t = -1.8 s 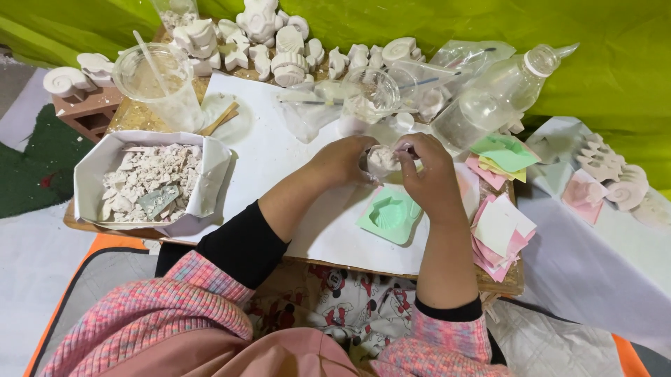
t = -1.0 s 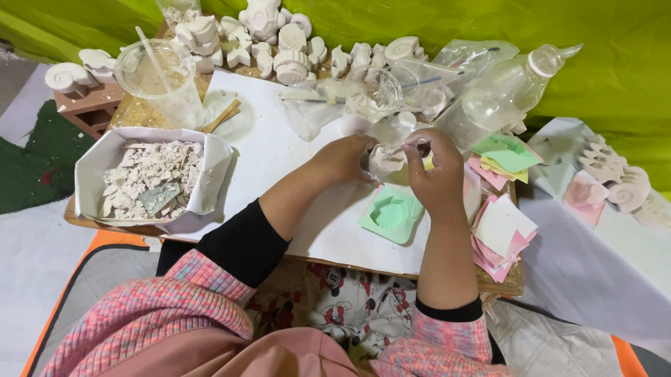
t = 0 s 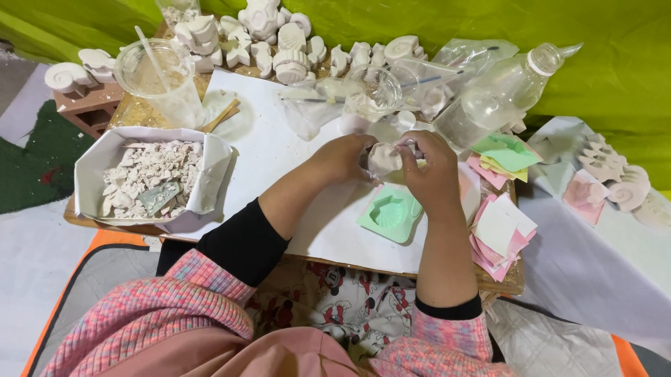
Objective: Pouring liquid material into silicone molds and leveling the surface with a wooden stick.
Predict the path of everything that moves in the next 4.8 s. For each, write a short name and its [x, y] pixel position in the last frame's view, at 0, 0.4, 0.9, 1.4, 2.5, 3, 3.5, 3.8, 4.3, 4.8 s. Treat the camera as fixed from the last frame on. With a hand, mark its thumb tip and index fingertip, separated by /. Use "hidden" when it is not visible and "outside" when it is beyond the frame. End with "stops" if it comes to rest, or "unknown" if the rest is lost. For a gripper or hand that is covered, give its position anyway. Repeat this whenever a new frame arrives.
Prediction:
clear plastic spoon: [406, 148] [406, 147] [402, 147] [398, 151] [423, 129] [413, 133] [402, 135] [409, 133] [422, 125] [444, 148]
clear plastic cup of white powder: [369, 99] [369, 99] [369, 99] [369, 99] [371, 97] [377, 105] [380, 102] [384, 104] [385, 105] [359, 86]
left hand: [372, 181]/[377, 146] [371, 177]/[375, 145] [371, 180]/[376, 145] [370, 180]/[375, 148] [378, 135]/[347, 84] [369, 130]/[358, 81] [361, 126]/[366, 75] [362, 129]/[372, 75] [370, 131]/[376, 75] [357, 111]/[331, 63]
right hand: [402, 147]/[398, 144] [402, 144]/[398, 143] [397, 146]/[392, 144] [392, 150]/[387, 148] [417, 128]/[430, 115] [402, 136]/[406, 121] [406, 143]/[397, 137] [427, 140]/[417, 133] [472, 130]/[455, 126] [511, 144]/[493, 149]

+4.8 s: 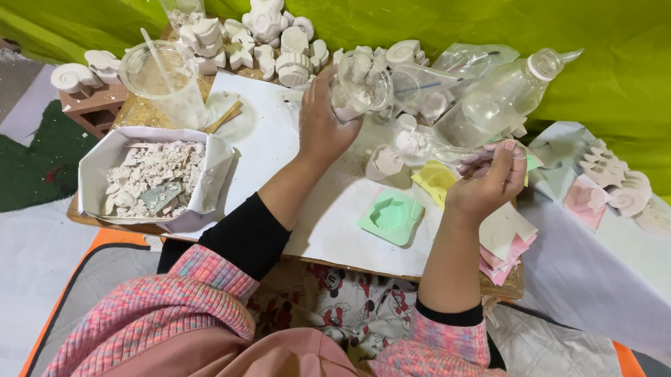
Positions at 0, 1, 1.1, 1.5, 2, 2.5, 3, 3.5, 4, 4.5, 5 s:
clear plastic spoon: [446, 152] [418, 161] [418, 161] [420, 161] [451, 154] [434, 146] [416, 146] [411, 152] [409, 150] [398, 153] [395, 154]
clear plastic cup of white powder: [361, 90] [365, 93] [367, 95] [371, 98] [372, 103] [372, 105] [367, 105] stops
left hand: [359, 115]/[334, 68] [370, 119]/[347, 77] [370, 123]/[347, 80] [374, 127]/[353, 86] [374, 130]/[356, 87] [389, 128]/[363, 88] [366, 142]/[340, 101] [369, 182]/[367, 160] [374, 184]/[377, 157] stops
right hand: [513, 149]/[495, 153] [436, 165]/[433, 168] [444, 170]/[434, 168] [442, 172]/[432, 171] [502, 167]/[477, 167] [445, 137]/[464, 118] [419, 136]/[416, 130] [410, 143]/[405, 138] [413, 143]/[411, 138] [392, 149]/[390, 149] [388, 149]/[386, 150]

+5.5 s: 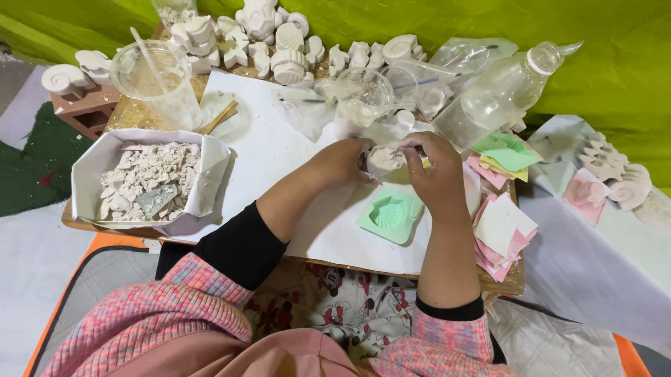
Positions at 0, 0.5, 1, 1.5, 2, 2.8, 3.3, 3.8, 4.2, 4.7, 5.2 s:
clear plastic spoon: [406, 149] [403, 148] [399, 148] [392, 152] [406, 152] [395, 154] [394, 153] [408, 146] [392, 153] [410, 150] [392, 150]
right hand: [401, 144]/[400, 144] [399, 144]/[395, 144] [394, 142]/[391, 143] [388, 148]/[382, 150] [402, 150]/[400, 150] [389, 149]/[387, 149] [391, 148]/[389, 147] [403, 142]/[399, 141] [385, 150]/[383, 150] [406, 147]/[403, 145] [389, 144]/[386, 145]

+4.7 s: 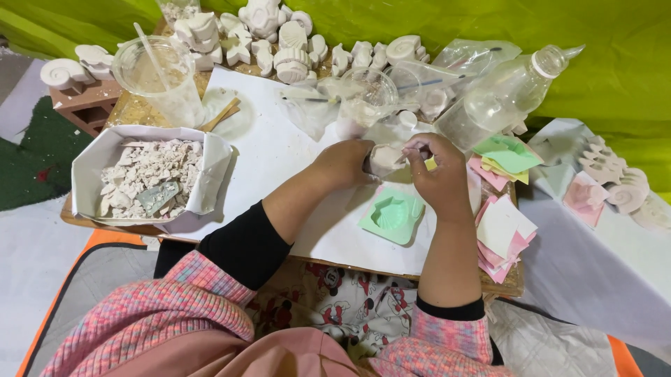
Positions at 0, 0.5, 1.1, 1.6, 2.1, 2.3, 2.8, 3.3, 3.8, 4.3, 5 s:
clear plastic spoon: [412, 152] [395, 151] [414, 152] [409, 151] [403, 147] [412, 151] [402, 148] [407, 142] [414, 142] [416, 144] [415, 151]
left hand: [371, 180]/[373, 157] [368, 180]/[372, 156] [371, 179]/[373, 156] [373, 181]/[372, 156] [373, 181]/[372, 157] [373, 180]/[373, 157] [368, 182]/[372, 155] [369, 181]/[372, 156] [379, 177]/[379, 154] [383, 193]/[391, 170] [387, 196]/[393, 165]
right hand: [408, 149]/[405, 146] [392, 145]/[388, 146] [409, 149]/[408, 147] [404, 143]/[405, 145] [398, 142]/[395, 141] [405, 145]/[404, 144] [396, 142]/[394, 142] [403, 143]/[403, 133] [411, 140]/[415, 123] [409, 144]/[414, 127] [412, 149]/[412, 140]

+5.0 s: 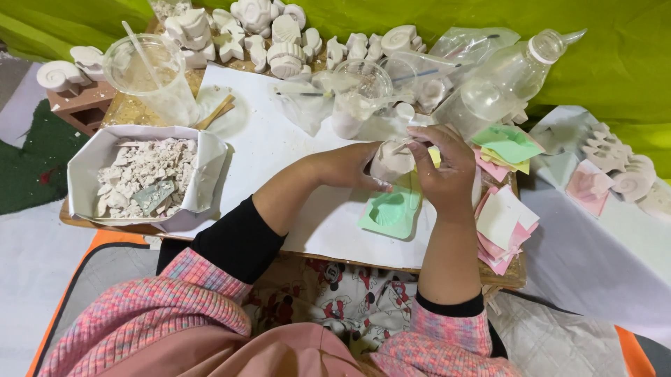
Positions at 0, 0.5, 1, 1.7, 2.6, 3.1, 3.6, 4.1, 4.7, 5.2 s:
small clear mixing cup: [392, 161] [390, 167] [390, 167] [392, 174] [392, 181] [387, 183] [384, 188] [379, 180] [380, 185] [381, 186]
clear plastic spoon: [413, 142] [405, 152] [412, 154] [428, 166] [434, 174] [431, 184] [426, 196] [424, 190] [426, 197] [425, 208]
left hand: [386, 189]/[392, 158] [385, 192]/[394, 161] [385, 192]/[392, 165] [381, 196]/[392, 169] [377, 205]/[393, 172] [372, 200]/[386, 169] [371, 201]/[381, 178] [367, 196]/[373, 175] [368, 198]/[375, 177] [372, 198]/[379, 177]
right hand: [409, 140]/[409, 131] [398, 148]/[397, 141] [403, 147]/[403, 139] [436, 161]/[442, 153] [449, 172]/[454, 161] [445, 182]/[450, 171] [441, 198]/[444, 186] [443, 191]/[444, 183] [443, 200]/[444, 195] [440, 212]/[438, 211]

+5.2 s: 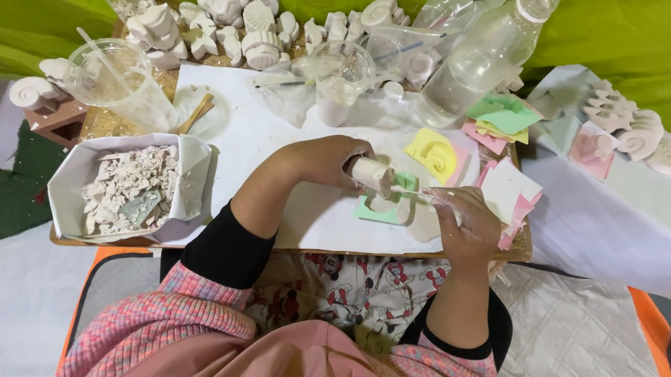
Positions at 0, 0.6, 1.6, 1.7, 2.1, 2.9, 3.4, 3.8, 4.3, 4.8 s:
small clear mixing cup: [371, 174] [373, 177] [384, 178] [385, 181] [384, 179] [382, 178] [380, 178] [379, 179] [379, 178] [378, 173]
clear plastic spoon: [417, 194] [419, 200] [422, 203] [421, 202] [418, 202] [413, 207] [417, 204] [427, 202] [425, 204] [411, 207]
left hand: [362, 188]/[368, 165] [364, 192]/[367, 164] [379, 193]/[381, 164] [381, 194]/[386, 166] [379, 185]/[388, 163] [372, 190]/[386, 163] [369, 193]/[384, 165] [367, 194]/[381, 165] [365, 192]/[379, 164] [366, 187]/[377, 159]
right hand: [433, 196]/[432, 195] [430, 206]/[427, 208] [425, 203]/[422, 212] [425, 205]/[420, 212] [420, 203]/[419, 212] [415, 208]/[414, 219] [414, 205]/[415, 213] [432, 202]/[435, 211] [437, 205]/[437, 208] [421, 208]/[420, 217]

